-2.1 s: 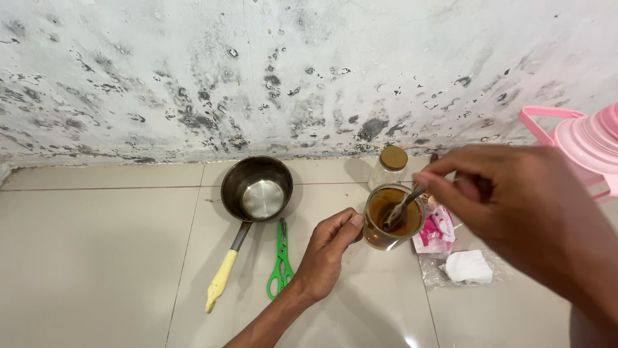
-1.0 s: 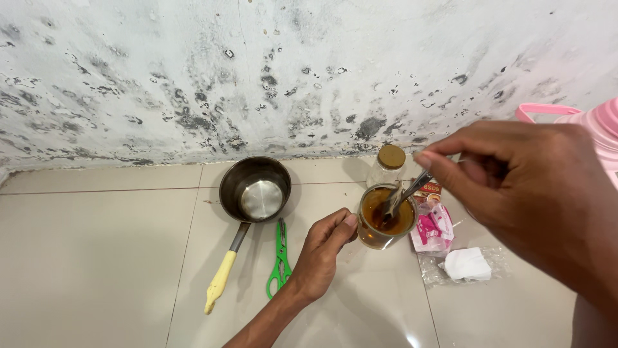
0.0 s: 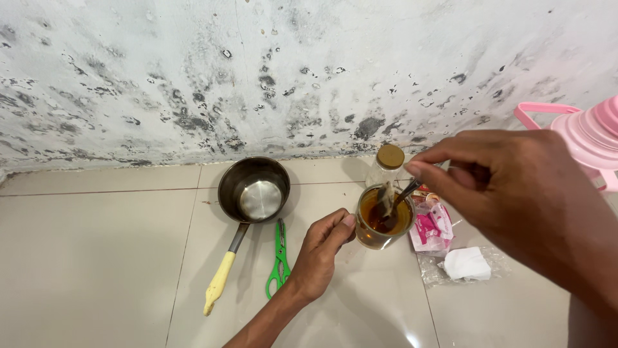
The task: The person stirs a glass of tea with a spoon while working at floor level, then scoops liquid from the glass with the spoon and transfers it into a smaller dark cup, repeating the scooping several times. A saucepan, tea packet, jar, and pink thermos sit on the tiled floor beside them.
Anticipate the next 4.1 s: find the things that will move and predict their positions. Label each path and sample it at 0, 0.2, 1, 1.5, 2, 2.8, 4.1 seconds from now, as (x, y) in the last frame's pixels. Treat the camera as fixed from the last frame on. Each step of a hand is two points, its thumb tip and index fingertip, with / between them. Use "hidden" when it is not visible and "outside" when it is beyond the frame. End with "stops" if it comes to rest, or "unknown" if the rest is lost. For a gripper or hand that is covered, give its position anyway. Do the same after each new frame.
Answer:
metal spoon: (401, 197) (408, 189) (406, 188) (410, 185) (413, 182) (395, 203) (401, 197)
tea bag: (387, 198) (394, 196) (390, 209) (392, 199) (393, 198) (379, 209) (381, 205)
right hand: (419, 169)/(424, 162) (429, 163)/(438, 160) (418, 185)/(424, 187) (424, 167)/(430, 163) (428, 157)/(433, 155) (395, 191)/(397, 185) (418, 173)/(419, 167)

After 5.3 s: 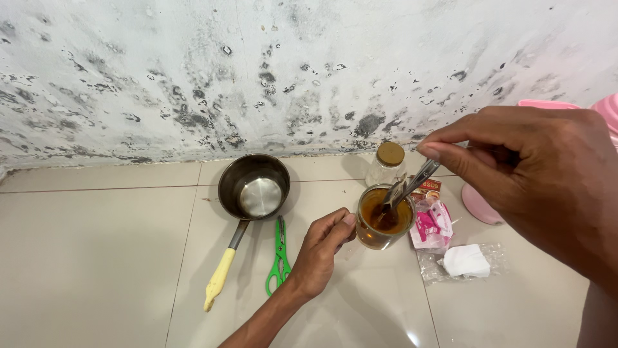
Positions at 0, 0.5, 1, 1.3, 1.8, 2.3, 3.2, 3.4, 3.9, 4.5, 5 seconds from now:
glass mug of tea: (384, 217) (384, 217) (383, 219) (384, 219) (385, 220) (389, 223) (393, 226) (383, 221) (352, 217) (327, 212) (329, 211)
metal spoon: (406, 191) (403, 194) (402, 196) (402, 196) (399, 205) (408, 203) (421, 204) (408, 198) (375, 190) (339, 187) (337, 189)
tea bag: (393, 195) (385, 198) (377, 206) (383, 199) (380, 210) (378, 215) (374, 219) (364, 215) (333, 209) (313, 207) hidden
left hand: (351, 217)/(337, 241) (350, 217)/(337, 241) (351, 218)/(337, 242) (350, 218)/(338, 244) (352, 219)/(339, 243) (355, 223)/(338, 244) (354, 225)/(339, 247) (344, 223)/(336, 246) (317, 222)/(307, 243) (305, 220)/(302, 238) (313, 223)/(316, 236)
right hand: (434, 153)/(440, 145) (413, 169)/(417, 159) (399, 175)/(414, 169) (406, 171)/(419, 164) (388, 187)/(402, 179) (373, 175)/(382, 171) (386, 172)/(376, 170) (426, 182)/(415, 174) (475, 242)/(472, 240) (449, 256)/(448, 253) (442, 256)/(441, 251)

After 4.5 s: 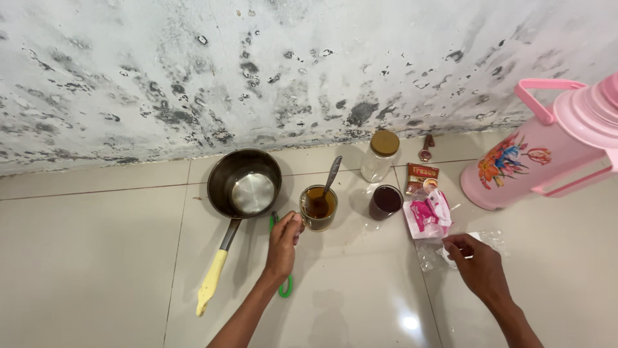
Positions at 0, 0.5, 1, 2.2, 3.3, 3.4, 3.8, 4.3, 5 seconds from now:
folded white tissue: (467, 242) (467, 242) (467, 242) (462, 245) (495, 251) stops
crumpled white tissue: hidden hidden hidden (439, 255) (444, 251) (445, 250) (446, 256) (446, 258) (454, 253)
left hand: (298, 215)/(296, 234) (308, 217)/(311, 231) (313, 219)/(315, 234) (312, 221)/(313, 223) (337, 281)/(339, 273) (330, 287)/(334, 281) (335, 298)/(340, 294) (323, 296)/(326, 290) (311, 302)/(315, 297)
right hand: (448, 245)/(447, 242) (441, 245)/(440, 240) (439, 246)/(438, 241) (460, 253)/(477, 242) (443, 261)/(455, 243) (441, 260)/(453, 242) (463, 259)/(466, 248) (386, 250)/(388, 243) (446, 252)/(449, 242)

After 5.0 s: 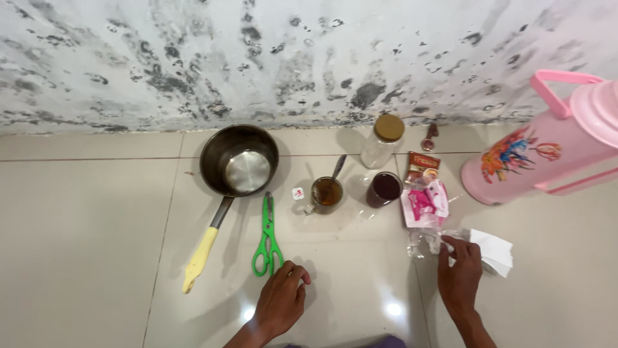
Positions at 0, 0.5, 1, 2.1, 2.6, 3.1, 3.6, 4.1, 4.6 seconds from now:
crumpled white tissue: (448, 247) (445, 241) (455, 243) (337, 217) (332, 248) (356, 218) (328, 258) (340, 222) (305, 258)
left hand: (299, 288)/(303, 284) (303, 289)/(308, 283) (301, 286)/(304, 281) (290, 274)/(293, 268) (291, 274)/(294, 268) (292, 270)/(294, 263) (291, 265)/(294, 260) (290, 265)/(292, 260) (287, 260)/(290, 254)
right hand: (439, 246)/(443, 236) (443, 243)/(451, 236) (463, 245)/(466, 241) (345, 226)/(336, 217) (353, 259)/(337, 252) (360, 229)/(357, 222) (337, 267)/(331, 259) (342, 232)/(338, 224) (313, 261)/(307, 258)

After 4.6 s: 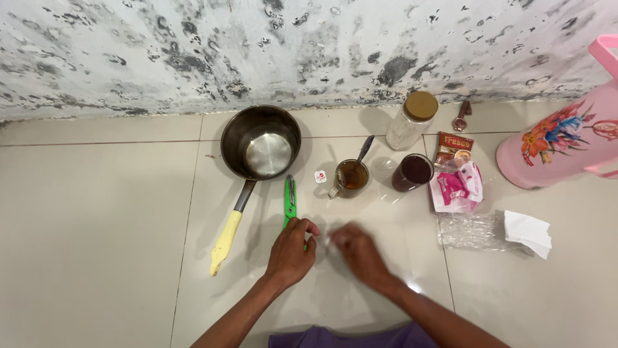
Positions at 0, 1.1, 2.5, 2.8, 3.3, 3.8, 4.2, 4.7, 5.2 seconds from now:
glass mug of tea: (351, 178) (351, 178) (339, 172) (336, 165) (339, 168) (352, 172) (359, 169) (360, 168) (357, 160)
metal spoon: (361, 155) (361, 155) (349, 150) (347, 141) (351, 145) (367, 146) (375, 143) (379, 141) (373, 132)
crumpled white tissue: (328, 240) (354, 242) (360, 186) (349, 185) (348, 195) (341, 198) (352, 199) (368, 201) (354, 198)
left hand: (310, 241)/(313, 235) (315, 238)/(318, 233) (322, 184)/(322, 192) (319, 177)/(317, 189) (321, 180)/(320, 192) (331, 182)/(326, 197) (336, 179)/(329, 196) (337, 177)/(330, 193) (331, 172)/(326, 190)
right hand: (337, 243)/(331, 239) (366, 250)/(362, 241) (359, 198)/(355, 186) (352, 196)/(347, 184) (355, 193)/(351, 186) (350, 195)/(345, 186) (365, 189)/(359, 178) (381, 203)/(372, 188) (369, 197)/(361, 185)

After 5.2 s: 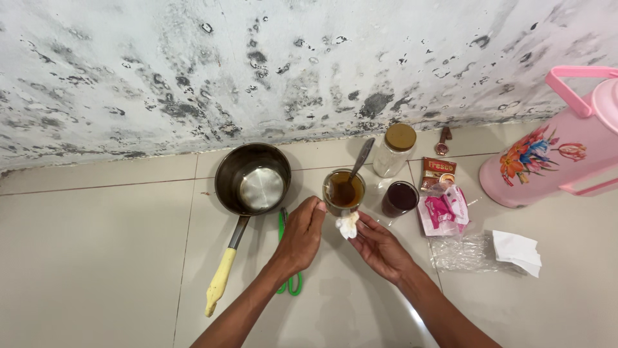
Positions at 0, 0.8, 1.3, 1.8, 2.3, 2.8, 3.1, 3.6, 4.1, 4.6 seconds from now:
glass mug of tea: (344, 191) (356, 188) (375, 201) (383, 219) (383, 220) (380, 226) (382, 232) (384, 232) (381, 228) (380, 226)
metal spoon: (357, 164) (373, 156) (398, 168) (410, 187) (401, 201) (409, 195) (406, 200) (419, 205) (414, 223) (413, 203)
tea bag: hidden (343, 184) (358, 196) (365, 215) (367, 220) (368, 218) (369, 232) (370, 232) (366, 233) (365, 220)
crumpled white tissue: (348, 225) (457, 248) (454, 262) stops
left hand: (322, 203)/(319, 220) (332, 196)/(326, 219) (346, 210)/(337, 233) (352, 226)/(335, 251) (350, 226)/(332, 252) (350, 215)/(331, 257) (351, 214)/(324, 259) (352, 215)/(323, 258) (349, 212)/(323, 256) (348, 211)/(323, 253)
right hand: (361, 223)/(353, 212) (455, 254)/(456, 239) (468, 190)/(468, 161) (424, 171)/(418, 166) (420, 191)/(411, 185) (431, 181)/(423, 173) (425, 190)/(413, 184) (443, 194)/(435, 184) (435, 212)/(430, 206) (435, 201)/(430, 190)

